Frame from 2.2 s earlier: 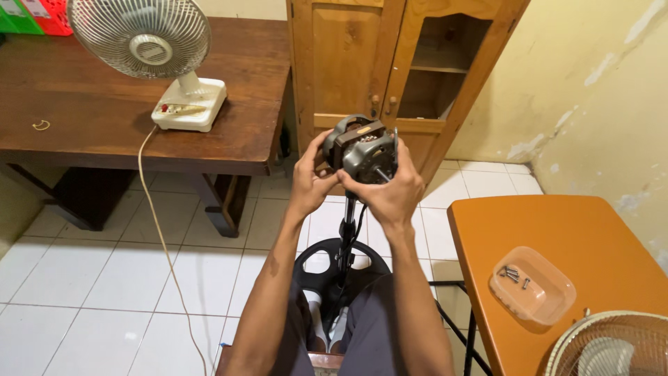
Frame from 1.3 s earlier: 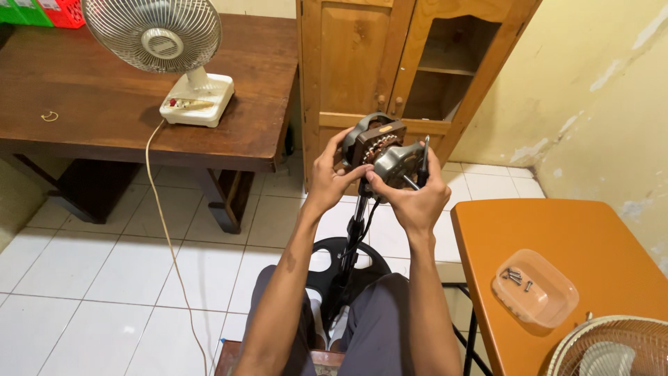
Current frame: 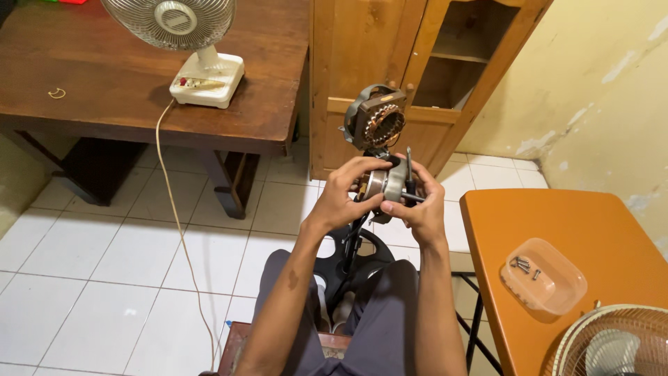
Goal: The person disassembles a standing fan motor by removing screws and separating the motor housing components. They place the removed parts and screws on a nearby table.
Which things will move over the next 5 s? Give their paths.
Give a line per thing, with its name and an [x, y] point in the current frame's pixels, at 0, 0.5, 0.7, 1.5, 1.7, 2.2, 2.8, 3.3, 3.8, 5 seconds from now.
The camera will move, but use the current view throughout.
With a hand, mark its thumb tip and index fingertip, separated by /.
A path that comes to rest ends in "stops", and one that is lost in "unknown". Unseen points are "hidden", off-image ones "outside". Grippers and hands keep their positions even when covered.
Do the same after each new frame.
gray metal motor end cover: [397, 183] [378, 194] [379, 196] [379, 201] [383, 199] [390, 192] [390, 199] [391, 197] [403, 197] [566, 251]
metal rotor with shaft: [376, 185] [360, 192] [360, 194] [360, 196] [363, 195] [365, 194] [361, 194] [347, 191] [346, 191] [491, 216]
black-handled screwdriver: [410, 180] [395, 193] [394, 198] [397, 200] [401, 201] [404, 198] [411, 199] [418, 200] [425, 201] [591, 275]
left hand: [383, 196]/[387, 164] [369, 202]/[368, 177] [368, 204]/[368, 179] [370, 198]/[371, 186] [371, 202]/[373, 185] [378, 199]/[374, 179] [375, 197]/[374, 181] [359, 187]/[360, 176] [356, 188]/[357, 177] [503, 211]/[503, 203]
right hand: [383, 205]/[398, 158] [373, 217]/[384, 169] [366, 229]/[383, 173] [368, 232]/[388, 180] [371, 227]/[390, 177] [381, 214]/[396, 181] [382, 239]/[400, 175] [383, 231]/[404, 169] [396, 227]/[415, 171] [552, 270]/[579, 246]

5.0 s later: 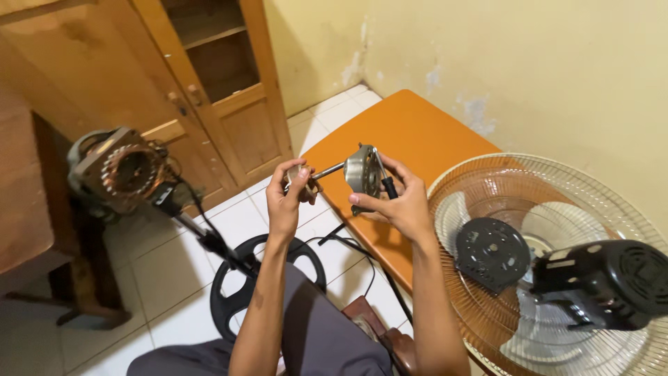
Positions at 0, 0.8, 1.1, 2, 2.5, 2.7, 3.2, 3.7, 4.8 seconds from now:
gray metal motor end cover: [363, 173] [421, 146] [417, 153] [432, 156] [442, 151] stops
metal rotor with shaft: [301, 181] [370, 143] [378, 139] [399, 145] [422, 161] [426, 165] [425, 168] [418, 163] [414, 169]
black-handled screwdriver: [387, 182] [437, 149] [425, 157] hidden hidden hidden hidden [417, 157] [255, 177]
left hand: [303, 171]/[304, 162] [378, 153]/[368, 136] [384, 151]/[371, 134] [405, 158]/[390, 143] [420, 180]/[418, 158] [426, 183]/[421, 161] [425, 188]/[419, 175] [410, 175]/[409, 151] [206, 192]/[190, 171]
right hand: [357, 200]/[372, 161] [413, 164]/[436, 144] [407, 169]/[426, 156] [442, 165]/[440, 160] [435, 170]/[432, 161] [436, 172]/[435, 165] [428, 174]/[430, 167] [419, 165]/[422, 158] [240, 187]/[244, 183]

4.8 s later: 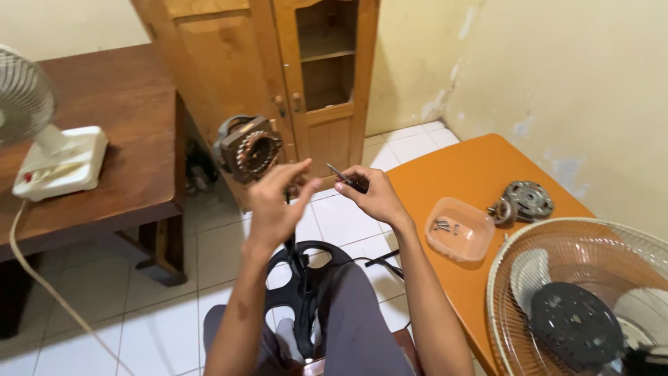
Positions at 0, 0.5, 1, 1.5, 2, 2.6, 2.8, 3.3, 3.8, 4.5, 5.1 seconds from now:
black-handled screwdriver: [350, 181] [294, 182] [294, 185] [299, 184] [303, 178] hidden hidden hidden [315, 176] [313, 172] [313, 170]
fan motor stator and housing on a stand: [248, 148] [250, 147] [257, 154] [263, 159] [266, 161] [272, 164] [273, 163] [273, 165] [277, 161] [277, 170] [275, 168]
left hand: [316, 183]/[307, 162] [248, 142]/[240, 124] [260, 148]/[239, 121] [218, 167]/[254, 153] [228, 176]/[247, 154] [262, 181]/[248, 157] [266, 182]/[250, 162] [232, 174]/[223, 164] [253, 166]/[239, 149] [262, 171]/[253, 146] [279, 179]/[251, 145]
right hand: [336, 186]/[338, 184] [278, 179]/[282, 172] [282, 179]/[280, 179] [285, 178]/[282, 180] [293, 171]/[286, 173] [246, 202]/[277, 164] [258, 195]/[278, 170] [286, 185]/[285, 168] [292, 181]/[292, 159] [300, 185]/[291, 175] [296, 170]/[289, 150]

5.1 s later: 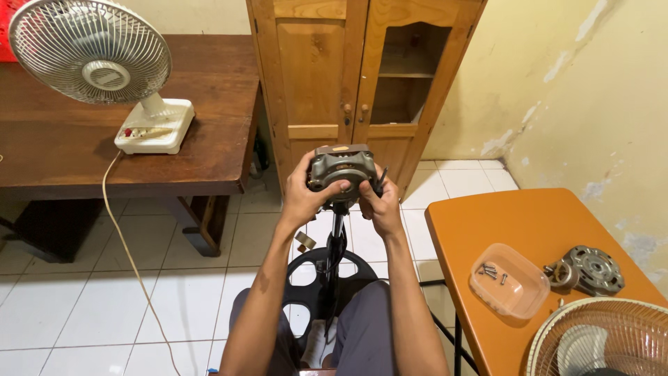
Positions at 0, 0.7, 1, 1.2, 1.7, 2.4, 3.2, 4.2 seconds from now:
black-handled screwdriver: [379, 185] [378, 184] [379, 193] [386, 190] [391, 184] [393, 184] [390, 190] [348, 223]
left hand: [347, 186]/[326, 148] [351, 184]/[330, 150] [349, 187]/[333, 153] [309, 172]/[319, 151] [308, 168]/[312, 155] [318, 184]/[315, 156] [340, 193]/[321, 151] [343, 192]/[321, 151]
right hand: [365, 182]/[359, 161] [363, 179]/[355, 172] [361, 183]/[359, 172] [379, 179]/[363, 172] [370, 174]/[363, 171] [370, 175]/[365, 174] [363, 185]/[364, 168] [343, 231]/[343, 220]

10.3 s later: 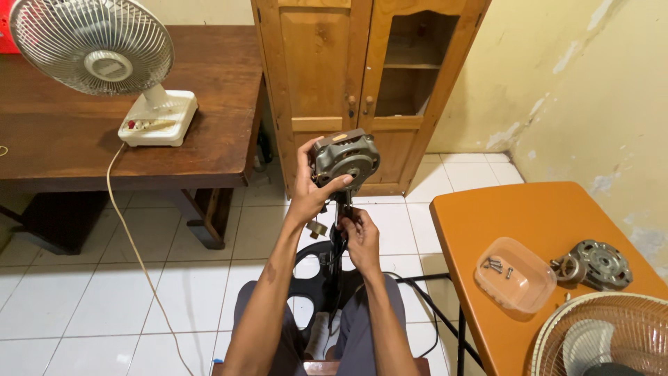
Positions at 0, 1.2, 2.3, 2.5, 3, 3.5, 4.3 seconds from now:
black-handled screwdriver: [350, 213] [347, 218] [348, 223] [347, 222] [342, 224] [345, 219] [345, 225]
left hand: [350, 180]/[323, 140] [346, 185]/[330, 140] [346, 185]/[335, 145] [344, 186]/[333, 144] [336, 183]/[332, 141] stops

